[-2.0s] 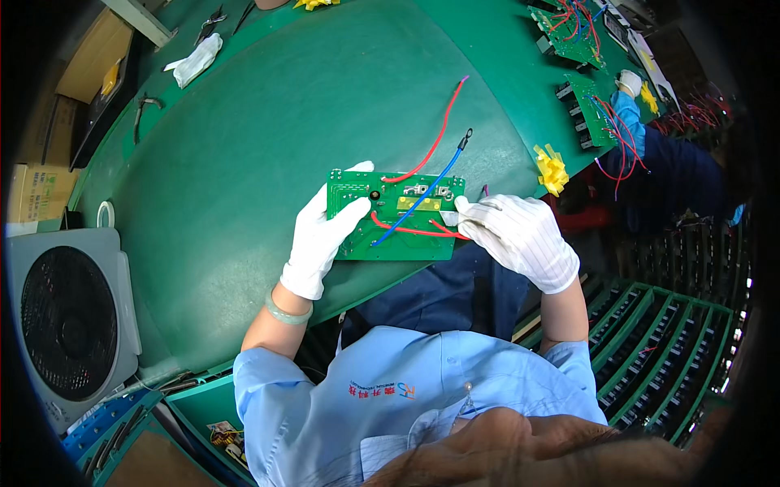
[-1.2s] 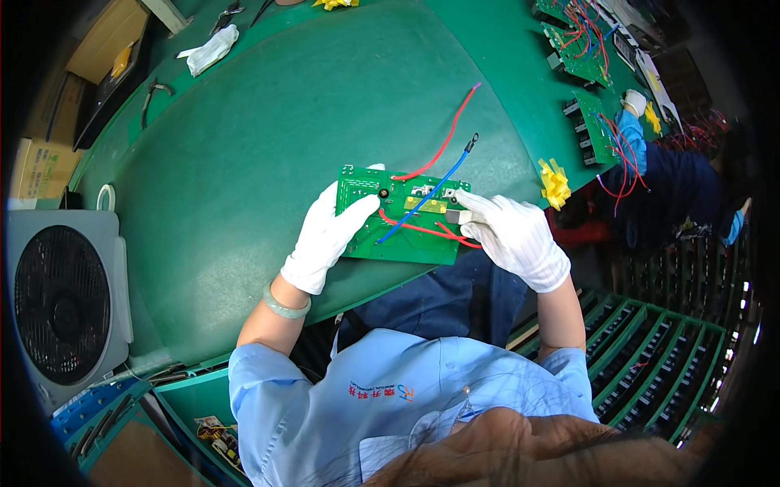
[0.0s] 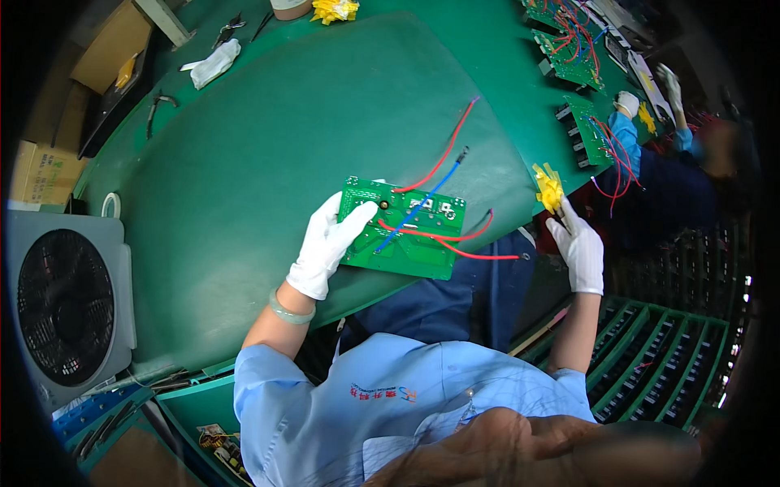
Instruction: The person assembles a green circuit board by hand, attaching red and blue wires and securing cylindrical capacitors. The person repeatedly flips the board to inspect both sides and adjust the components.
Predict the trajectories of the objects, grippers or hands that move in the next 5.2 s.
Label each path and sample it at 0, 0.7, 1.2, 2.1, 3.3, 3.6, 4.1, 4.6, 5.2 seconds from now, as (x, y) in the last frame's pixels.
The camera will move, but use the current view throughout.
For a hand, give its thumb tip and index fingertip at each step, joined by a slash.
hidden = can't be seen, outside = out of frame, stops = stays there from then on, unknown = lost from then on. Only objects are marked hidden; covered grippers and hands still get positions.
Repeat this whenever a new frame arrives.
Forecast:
green circuit board with capacitors and wires: (401, 228) (401, 235) (401, 236) (411, 235) (393, 220) (403, 215) (396, 213) stops
small flat metal blade: (467, 189) (431, 211) (428, 210) (445, 179) hidden hidden (509, 209) (477, 209) hidden
left hand: (370, 206)/(380, 190) (375, 215)/(387, 197) (373, 214)/(385, 198) (369, 211)/(384, 194) (337, 191)/(352, 192) (347, 185)/(362, 188) (336, 186)/(341, 184) (361, 202)/(354, 161) (324, 191)/(318, 157)
right hand: (553, 223)/(562, 195) (461, 229)/(432, 192) (462, 232)/(433, 203) (463, 187)/(453, 171) (467, 270)/(471, 258) (481, 258)/(482, 250) (490, 191)/(495, 163) (461, 200)/(458, 175) (521, 234)/(530, 217)

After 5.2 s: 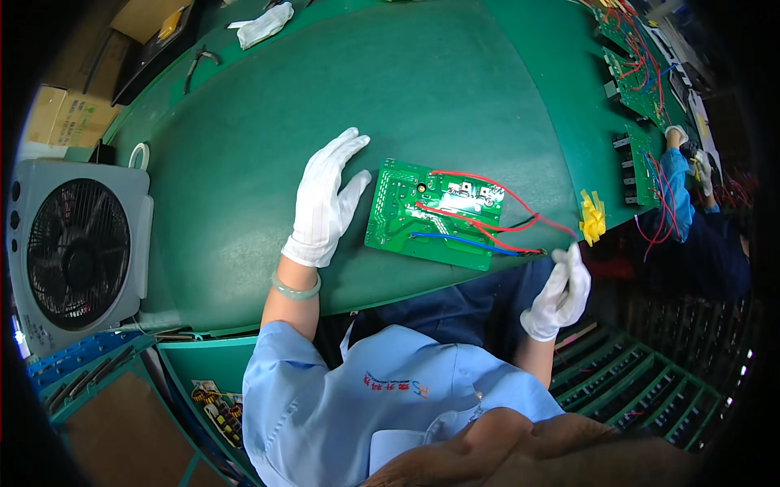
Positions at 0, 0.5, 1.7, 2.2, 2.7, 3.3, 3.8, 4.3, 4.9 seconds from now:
green circuit board with capacitors and wires: (435, 214) (436, 216) (442, 229) (443, 228) (452, 231) (424, 179) (434, 193) stops
small flat metal blade: hidden hidden hidden hidden (523, 276) (528, 247) (531, 222) (521, 203) (527, 214)
left hand: (363, 177)/(363, 141) (386, 195)/(389, 144) (386, 208)/(379, 151) (389, 208)/(375, 148) (386, 212)/(413, 200) (367, 192)/(372, 177) (388, 201)/(389, 184) (398, 204)/(394, 180) (407, 201)/(399, 176)
right hand: (556, 263)/(570, 248) (495, 261)/(497, 242) (488, 273)/(490, 262) (489, 273)/(491, 262) (502, 257)/(518, 230) (509, 195)/(514, 174) (505, 208)/(509, 182) (498, 199)/(506, 171) (504, 206)/(508, 179)

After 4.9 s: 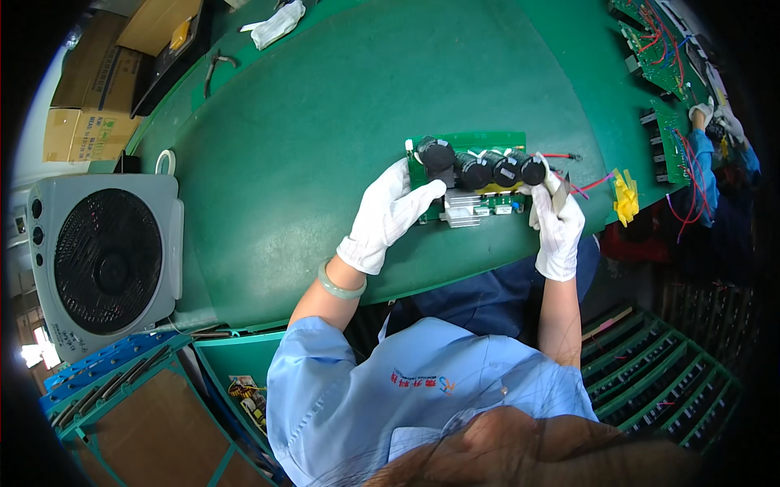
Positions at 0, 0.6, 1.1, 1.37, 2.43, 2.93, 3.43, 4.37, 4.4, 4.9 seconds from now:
green circuit board with capacitors and wires: (472, 178) (461, 185) (464, 184) (460, 185) (451, 186) (452, 185) (443, 184) (424, 165) (424, 166) (411, 171)
small flat metal blade: (561, 195) (476, 160) (482, 130) (530, 156) (469, 236) (453, 239) (445, 245) (427, 223) (427, 223) (425, 235)
left hand: (440, 187)/(430, 162) (436, 180)/(425, 159) (436, 179)/(429, 160) (435, 177)/(426, 161) (426, 174)/(416, 159) (425, 177)/(416, 155) (411, 174)/(405, 155) (374, 140)/(375, 129) (374, 140)/(374, 128) (357, 146)/(361, 133)
right hand: (537, 188)/(540, 160) (515, 161)/(485, 140) (514, 138)/(490, 105) (537, 171)/(529, 149) (487, 260)/(484, 226) (470, 258)/(467, 234) (461, 254)/(458, 240) (444, 228)/(441, 209) (443, 226)/(440, 209) (439, 237)/(438, 221)

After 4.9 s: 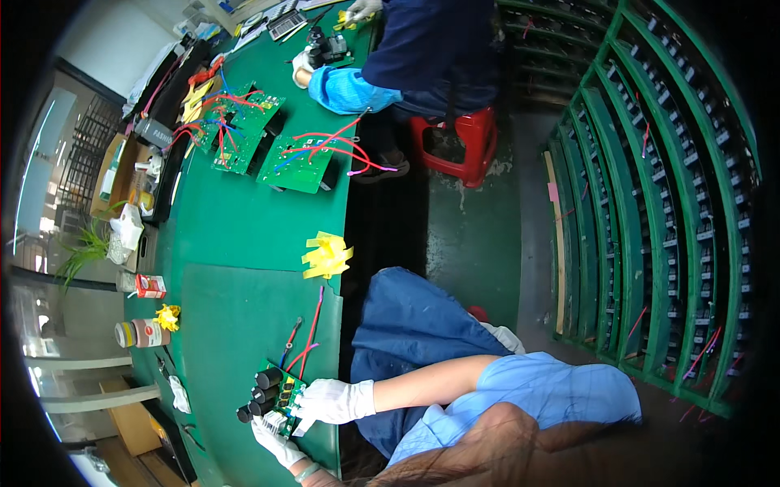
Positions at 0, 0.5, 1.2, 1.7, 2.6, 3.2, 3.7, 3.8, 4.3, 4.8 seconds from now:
green circuit board with capacitors and wires: (278, 401) (280, 397) (279, 393) (275, 393) (290, 390) (285, 392) stops
small flat metal blade: (302, 426) (305, 425) (305, 418) (304, 416) (312, 407) (319, 400) (321, 407) (318, 414) (292, 405) (284, 400)
left hand: (255, 415)/(256, 403) (256, 412)/(262, 405) (254, 400)/(260, 393) (254, 400)/(263, 395) (264, 409)/(269, 400) (242, 399)/(260, 389) (251, 395)/(259, 390) stops
right hand: (309, 418)/(300, 413) (309, 415)/(301, 408) (310, 405)/(299, 423) (308, 408)/(297, 403) (323, 417)/(313, 419) (325, 391)/(316, 392) (322, 400)/(321, 403) (318, 403)/(316, 407) (307, 404)/(292, 401) (304, 392)/(278, 389)

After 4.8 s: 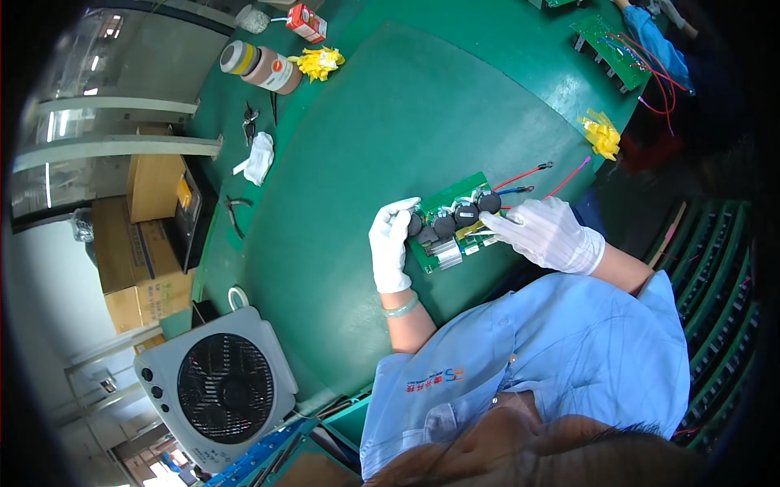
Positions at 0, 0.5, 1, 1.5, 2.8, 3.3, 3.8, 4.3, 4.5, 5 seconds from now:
small flat metal blade: (483, 231) (483, 235) (482, 238) (482, 242) (519, 245) (529, 257) (527, 274) (506, 234) stops
left hand: (407, 209)/(410, 200) (401, 208)/(409, 204) (406, 210)/(408, 201) (398, 211)/(403, 199) (375, 195)/(402, 184) (408, 206)/(409, 193) (410, 199)/(408, 188) (419, 202)/(409, 189) stops
right hand: (513, 237)/(493, 216) (482, 238)/(463, 226) (486, 237)/(466, 224) (497, 235)/(471, 223) (537, 261)/(538, 249) (546, 268)/(540, 254) (542, 281)/(537, 265) (535, 241)/(517, 226) (532, 240)/(515, 225) (527, 241)/(514, 225)

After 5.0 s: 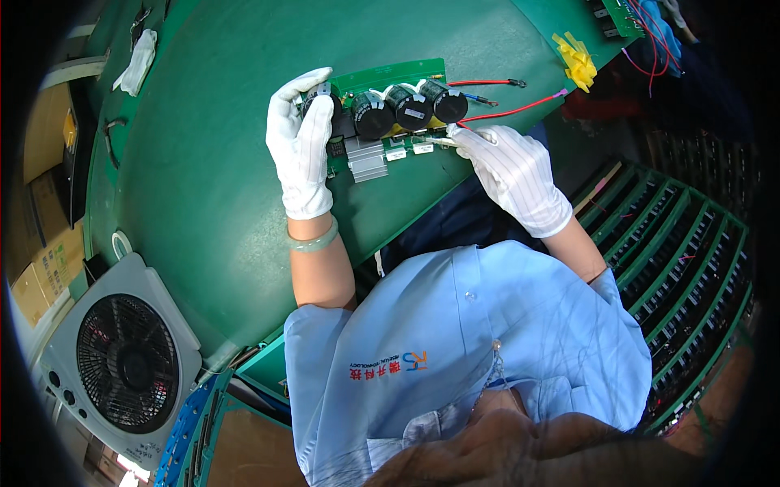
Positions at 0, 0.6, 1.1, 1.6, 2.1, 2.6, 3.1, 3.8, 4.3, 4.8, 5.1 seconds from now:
small flat metal blade: (440, 141) (443, 142) (444, 142) (440, 142) (444, 141) (440, 144) (451, 142) (450, 140) (452, 141) (507, 131) (509, 170)
right hand: (473, 156)/(460, 132) (479, 159)/(458, 130) (478, 156)/(461, 133) (475, 155)/(456, 130) (478, 155)/(458, 129) (474, 154)/(456, 131) (484, 153)/(465, 131) (488, 156)/(463, 125) (488, 155)/(468, 129) (516, 146)/(518, 124) (511, 160)/(502, 142)

